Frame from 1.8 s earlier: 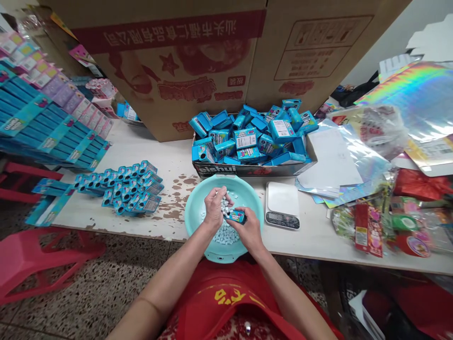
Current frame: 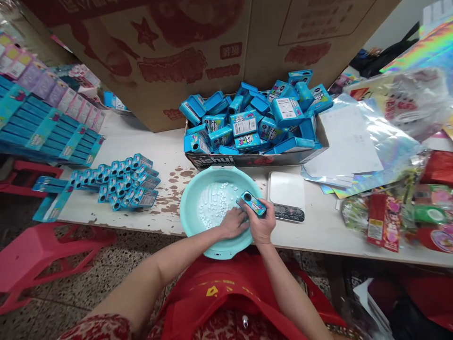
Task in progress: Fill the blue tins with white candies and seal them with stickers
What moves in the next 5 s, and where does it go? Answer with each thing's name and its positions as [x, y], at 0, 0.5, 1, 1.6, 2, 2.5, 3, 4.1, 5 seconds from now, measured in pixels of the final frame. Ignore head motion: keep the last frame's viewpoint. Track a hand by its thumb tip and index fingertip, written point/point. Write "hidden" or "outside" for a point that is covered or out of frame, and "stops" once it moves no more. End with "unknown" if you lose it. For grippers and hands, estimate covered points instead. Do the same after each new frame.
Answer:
blue candy tin: [252, 204] [249, 205] [228, 216] [231, 212] [232, 213] [240, 217] [243, 213] [231, 214] [295, 187]
handful of white candies: hidden [215, 221] [214, 202] [216, 202] [218, 202] [218, 213] [218, 222] [219, 201] hidden
left hand: [249, 225]/[249, 220] [220, 225]/[216, 223] [214, 187]/[216, 193] [216, 183]/[219, 190] [219, 186]/[223, 191] [219, 223]/[214, 213] [226, 212]/[224, 215] [218, 184]/[217, 199] [212, 134]/[208, 121]
right hand: [248, 205]/[258, 200] [243, 206]/[253, 201] [220, 218]/[227, 210] [222, 215]/[229, 207] [223, 215]/[230, 206] [234, 218]/[242, 211] [238, 216]/[247, 209] [225, 218]/[231, 211] [296, 186]/[314, 181]

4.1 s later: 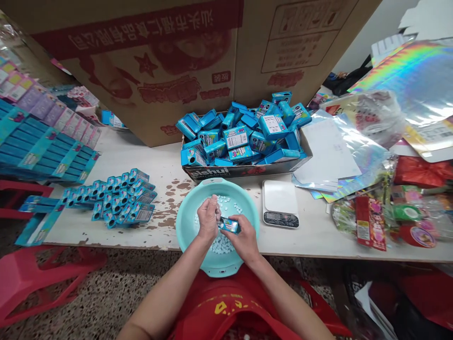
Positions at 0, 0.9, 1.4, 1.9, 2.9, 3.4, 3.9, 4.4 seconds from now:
blue candy tin: [229, 225] [288, 194] stops
blue candy tin: hidden [209, 138] [247, 227] [242, 221] [226, 225] [224, 239] [226, 225] [227, 227]
handful of white candies: [217, 212] hidden hidden hidden [209, 224] [211, 217] [212, 216] [217, 217]
left hand: [215, 195]/[215, 209] [208, 149]/[204, 137] [222, 198]/[220, 195] [233, 251]/[231, 250] [214, 209]/[213, 215] [214, 202]/[213, 208] [211, 201]/[211, 207] [217, 201]/[215, 206]
right hand: [224, 229]/[229, 221] [288, 194]/[303, 188] [238, 228]/[246, 221] [236, 223]/[246, 218] [224, 229]/[230, 217] [221, 237]/[228, 222] [219, 230]/[226, 220] [222, 229]/[228, 221]

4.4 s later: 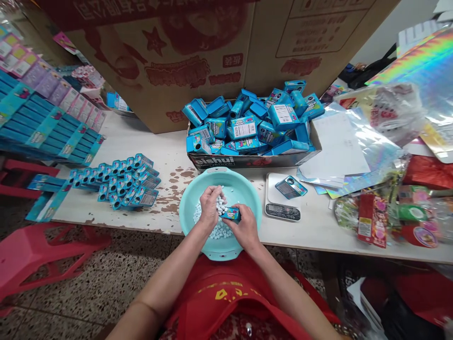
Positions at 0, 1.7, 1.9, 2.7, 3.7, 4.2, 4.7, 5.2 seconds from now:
blue candy tin: [229, 213] [243, 215] [244, 215] [229, 216] [239, 212] [241, 209] [247, 208] [240, 212]
handful of white candies: [221, 203] hidden hidden [217, 205] [228, 201] [222, 211] [217, 218] [214, 224]
left hand: [222, 187]/[219, 193] [243, 231]/[239, 227] unknown
right hand: [225, 215]/[230, 208] [237, 217]/[247, 211] [238, 216]/[249, 210] [223, 218]/[231, 211] [230, 214]/[238, 206] [232, 214]/[242, 204] [241, 211]/[252, 205] [235, 215]/[243, 209]

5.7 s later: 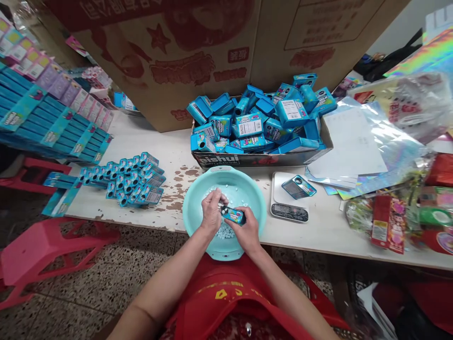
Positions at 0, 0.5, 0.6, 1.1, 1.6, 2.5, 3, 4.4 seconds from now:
blue candy tin: [299, 187] [299, 187] [299, 187] [299, 187] [288, 174] [242, 210] [241, 210] [329, 226]
blue candy tin: [233, 215] [238, 216] [239, 215] [319, 224] [315, 193] [300, 188] stops
handful of white candies: [222, 204] [210, 200] [214, 205] hidden hidden [225, 205] hidden hidden
left hand: [220, 187]/[223, 199] [209, 179]/[214, 189] [215, 187]/[217, 195] [279, 186]/[280, 185] [281, 178]/[281, 176] [222, 184]/[231, 199] [226, 186]/[232, 200] [323, 149]/[311, 164]
right hand: [227, 217]/[235, 210] [233, 220]/[242, 210] [235, 219]/[244, 209] [321, 223]/[335, 223] [317, 190]/[329, 192] [237, 215]/[244, 207] [238, 214]/[245, 207] [329, 226]/[332, 224]

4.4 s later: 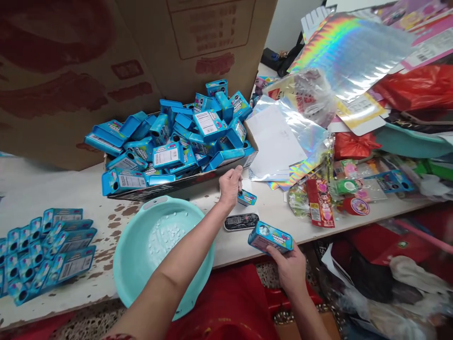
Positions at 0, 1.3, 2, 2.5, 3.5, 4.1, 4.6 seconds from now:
blue candy tin: [270, 238] [279, 238] [266, 223] [243, 195] stops
blue candy tin: [246, 197] [246, 197] [238, 189] [202, 231] [181, 252] [235, 252] [263, 236]
left hand: [241, 165]/[239, 180] [206, 182]/[208, 191] [237, 197]/[238, 188] [201, 240]/[197, 223] [152, 235]/[160, 234] [202, 215]/[204, 215] [235, 190]/[242, 190]
right hand: [267, 243]/[271, 237] [276, 240]/[280, 235] [263, 226]/[272, 219] [222, 231]/[237, 208] [177, 269]/[187, 249] [228, 264]/[234, 247] [262, 245]/[265, 234]

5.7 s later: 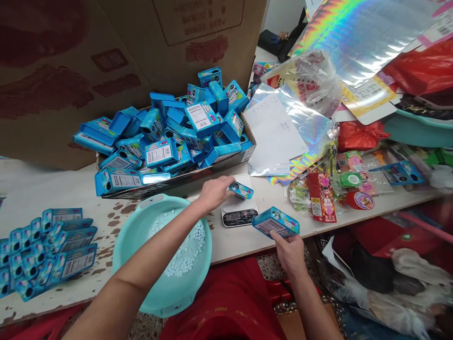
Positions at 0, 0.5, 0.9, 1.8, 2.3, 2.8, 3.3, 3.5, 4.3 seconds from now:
blue candy tin: [241, 191] [214, 186] [73, 233] [88, 233] stops
blue candy tin: [276, 223] [249, 198] [239, 195] [243, 194] [123, 218] [101, 213] [101, 209] stops
turquoise plastic basin: [162, 254] [162, 254] [162, 254] [162, 254] [162, 254] [162, 254] [162, 254] [162, 254] [164, 268]
left hand: [234, 190]/[234, 186] [200, 198]/[200, 201] [64, 243]/[62, 249] [227, 199]/[231, 194] [95, 235]/[96, 248] [89, 220]/[89, 223] [138, 248]/[144, 247] [160, 259]/[163, 248] [104, 300]/[117, 292]
right hand: [270, 229]/[275, 221] [240, 202]/[252, 196] [246, 211]/[256, 199] [263, 225]/[268, 221] [250, 228]/[257, 224] [233, 229]/[241, 222] [216, 236]/[223, 229] [191, 251]/[203, 238] [183, 232]/[203, 208]

